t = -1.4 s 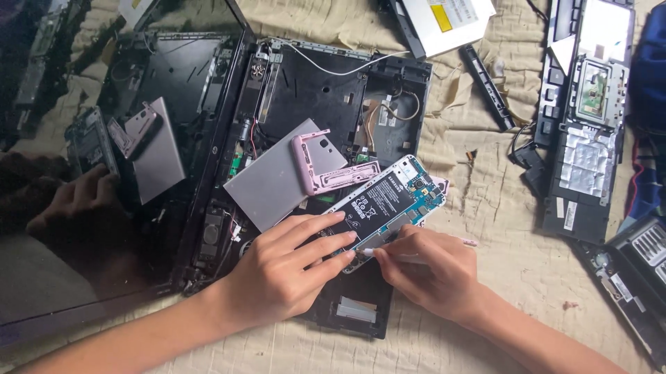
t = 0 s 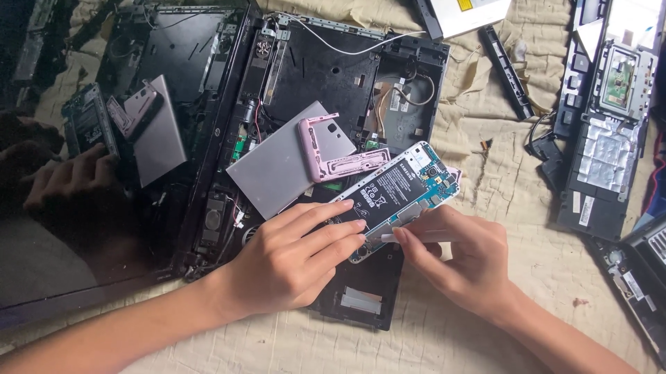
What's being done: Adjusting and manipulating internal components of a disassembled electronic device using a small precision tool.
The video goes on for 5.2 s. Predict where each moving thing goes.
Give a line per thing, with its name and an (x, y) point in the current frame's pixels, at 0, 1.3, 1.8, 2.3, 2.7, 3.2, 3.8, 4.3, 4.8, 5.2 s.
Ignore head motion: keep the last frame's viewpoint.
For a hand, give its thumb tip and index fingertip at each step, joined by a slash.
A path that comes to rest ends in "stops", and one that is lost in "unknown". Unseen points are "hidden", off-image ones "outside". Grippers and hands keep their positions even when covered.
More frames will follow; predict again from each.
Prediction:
left hand: (338, 246)/(360, 239) (346, 249)/(361, 243) (351, 249)/(360, 244) (352, 248)/(359, 242) (346, 251)/(359, 242) (338, 247)/(359, 233) (345, 247)/(357, 240) (340, 246)/(358, 239) (340, 243)/(360, 229) (334, 241)/(359, 226)

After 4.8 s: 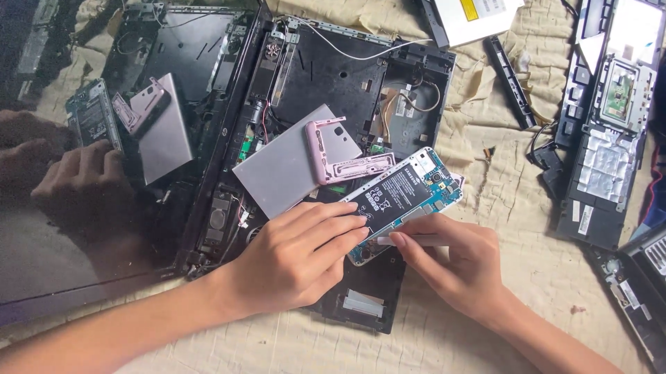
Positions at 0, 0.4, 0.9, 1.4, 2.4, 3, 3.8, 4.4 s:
left hand: (345, 246)/(365, 232) (339, 244)/(364, 230) (339, 245)/(365, 231) (339, 245)/(365, 229) (345, 246)/(359, 238) (350, 246)/(347, 241) (345, 247)/(343, 241) (341, 248)/(354, 237)
right hand: (398, 241)/(402, 239) (400, 249)/(402, 233) (397, 244)/(399, 237) (397, 246)/(399, 237) (394, 248)/(395, 239) (380, 255)/(367, 248) (355, 252)/(371, 248) (351, 266)/(352, 250)

